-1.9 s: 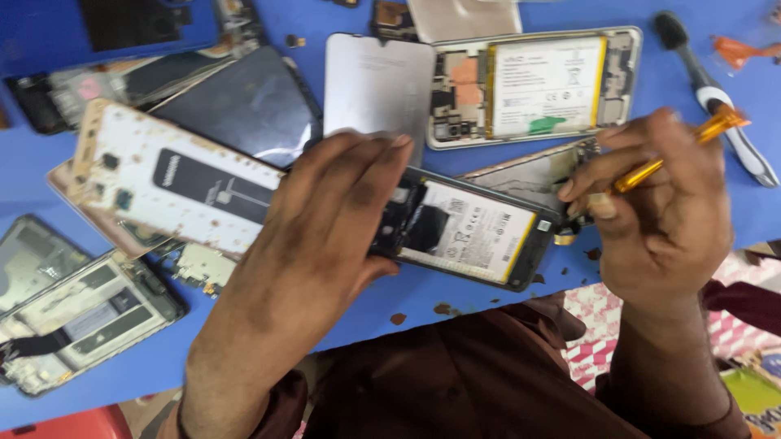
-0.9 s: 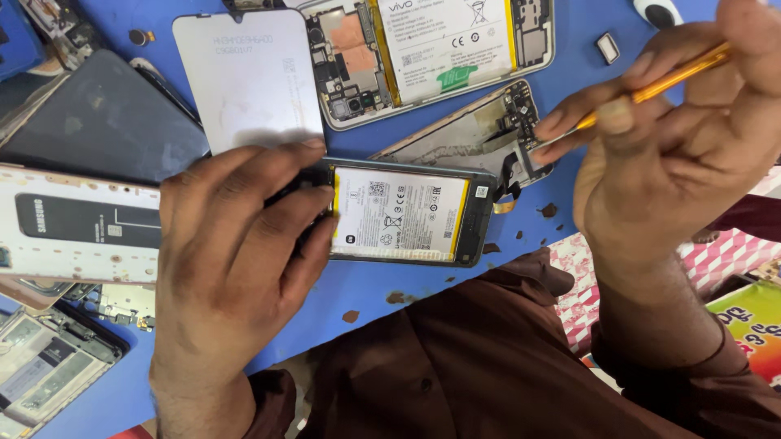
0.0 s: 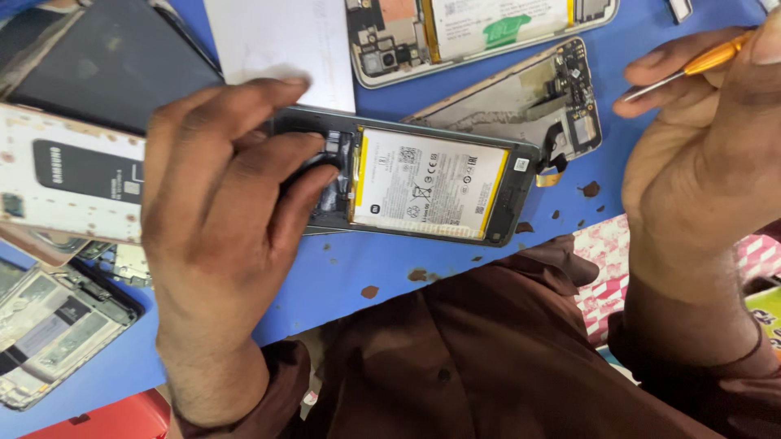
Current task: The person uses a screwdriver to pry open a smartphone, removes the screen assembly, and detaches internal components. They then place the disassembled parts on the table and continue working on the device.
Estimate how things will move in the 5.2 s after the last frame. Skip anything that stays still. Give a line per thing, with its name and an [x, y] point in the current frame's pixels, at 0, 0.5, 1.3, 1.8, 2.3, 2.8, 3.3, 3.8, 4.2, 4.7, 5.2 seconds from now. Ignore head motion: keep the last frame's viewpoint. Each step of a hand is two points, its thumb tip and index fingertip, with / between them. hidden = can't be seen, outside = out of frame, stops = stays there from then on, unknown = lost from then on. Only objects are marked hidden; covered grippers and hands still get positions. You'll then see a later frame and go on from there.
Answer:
orange precision screwdriver: [720, 55] [698, 264] [625, 231] [614, 242] [593, 266] [575, 316] [595, 279] [572, 281] [563, 287] [559, 305] [576, 305]
black opened smartphone with exposed Mi battery: [378, 177] [379, 177] [360, 181] [359, 181] [348, 177] [332, 179] [329, 180] [331, 187] [348, 191] stops
left hand: [336, 169]/[303, 152] [335, 166]/[315, 150] [307, 180]/[296, 156] [304, 185]/[287, 156] [294, 191]/[274, 157] [360, 251]/[293, 142] [325, 189]/[309, 138] [367, 238]/[300, 141] [378, 253]/[306, 146] [375, 254]/[304, 144] [375, 252]/[308, 134]
right hand: [691, 87]/[717, 38] [631, 268]/[590, 229] [560, 232]/[612, 196] [572, 226]/[734, 225] [546, 263]/[706, 288] [560, 320]/[531, 269] [563, 261]/[523, 236] [566, 265]/[570, 255] [541, 272]/[586, 300] [516, 288]/[559, 333] [568, 302]/[581, 305]

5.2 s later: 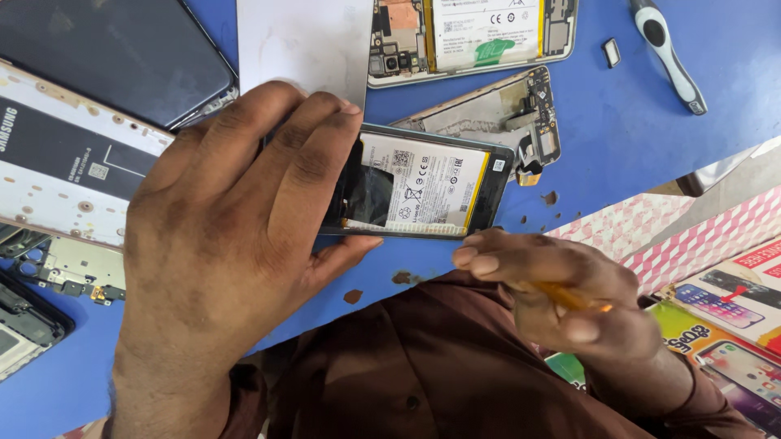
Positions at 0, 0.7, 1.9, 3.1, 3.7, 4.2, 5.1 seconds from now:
orange precision screwdriver: [555, 291] [561, 276] [545, 312] [575, 273] [552, 278] [550, 253] [549, 265]
black opened smartphone with exposed Mi battery: [370, 179] [366, 178] [370, 175] [397, 169] [399, 170] stops
left hand: [376, 245]/[342, 117] [374, 240]/[341, 112] [380, 228]/[341, 106] [398, 220]/[368, 94] [381, 236]/[366, 94] [380, 238]/[369, 94] [384, 234]/[378, 97]
right hand: [545, 292]/[563, 289] [576, 306]/[583, 291] [561, 362]/[495, 283] [537, 271]/[600, 274] [502, 307]/[554, 301] [504, 272]/[569, 254] [510, 272]/[551, 274]

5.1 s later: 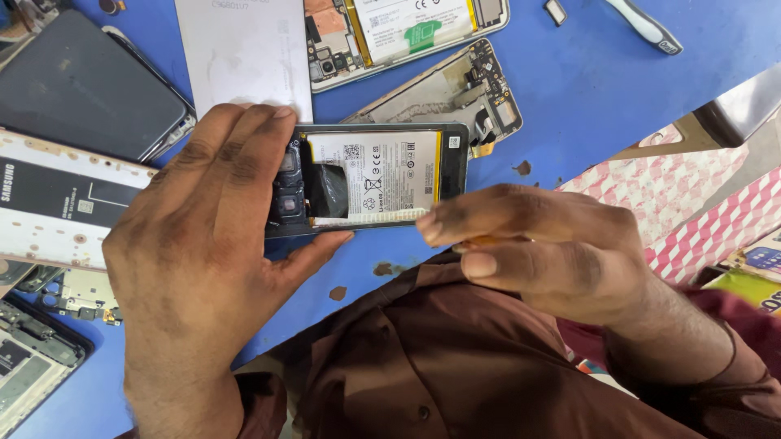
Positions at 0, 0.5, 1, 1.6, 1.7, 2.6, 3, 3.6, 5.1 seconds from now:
orange precision screwdriver: [482, 241] [471, 235] [470, 228] [501, 236] [491, 238] hidden hidden hidden [501, 230]
right hand: [460, 257]/[463, 248] [447, 258]/[464, 238] [466, 249]/[481, 238] [464, 258]/[483, 239] [462, 285]/[482, 249] [455, 252]/[484, 234] [474, 241]/[503, 226] [466, 258]/[481, 240] [478, 268]/[479, 264]

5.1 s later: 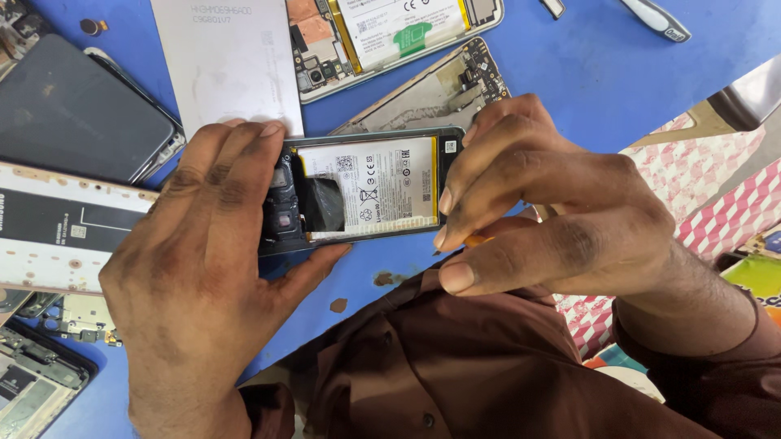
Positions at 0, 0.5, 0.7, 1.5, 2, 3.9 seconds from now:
orange precision screwdriver: [480, 238] [469, 247] [477, 240] [464, 234] hidden hidden
black opened smartphone with exposed Mi battery: [330, 189] [330, 192] [329, 190] [336, 203] [339, 207] [295, 297]
left hand: [341, 252]/[269, 132] [344, 251]/[268, 132] [343, 245]/[267, 136] [346, 249]/[268, 138] [346, 256]/[265, 140] outside
right hand: [461, 278]/[456, 275] [459, 316]/[458, 288] [465, 304]/[464, 279] [463, 240]/[471, 233] [472, 288]/[482, 270] [432, 209]/[466, 160]

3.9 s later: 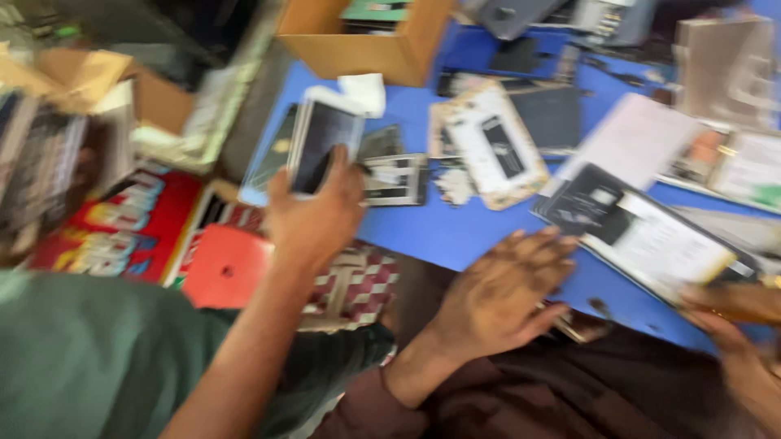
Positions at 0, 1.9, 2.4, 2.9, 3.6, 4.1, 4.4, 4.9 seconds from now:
left hand: [336, 185]/[368, 147] [241, 171]/[293, 142] [322, 171]/[339, 164] [204, 157]/[282, 122] [292, 145]/[319, 129] [329, 244]/[346, 223] [383, 256]/[379, 240] [293, 165]/[314, 155]

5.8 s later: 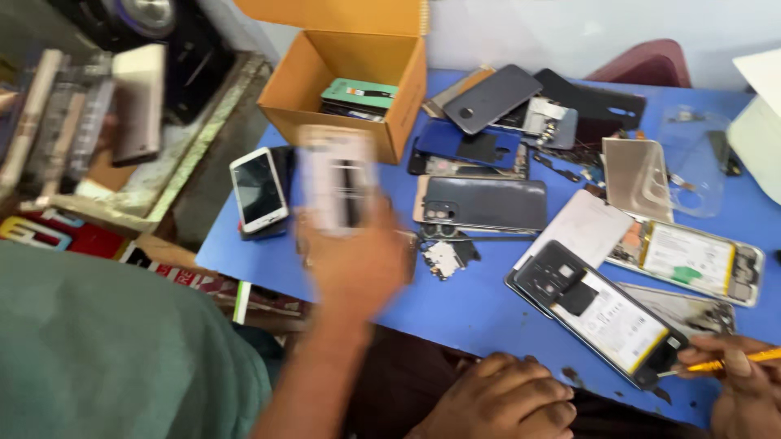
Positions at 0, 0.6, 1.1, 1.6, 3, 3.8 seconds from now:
orange precision screwdriver: [738, 360] [726, 344] [768, 345] outside stops
black opened smartphone with exposed Mi battery: [600, 313] [600, 313] [600, 313] [600, 313] [602, 324] [603, 338]
left hand: [585, 427]/[570, 407] [546, 411]/[536, 382] [541, 355]/[530, 339] [545, 357]/[537, 349] [626, 279]/[612, 245] [495, 204]/[551, 153]
right hand: [724, 341]/[707, 340] [748, 335]/[719, 330] [710, 291]/[715, 280] outside outside outside

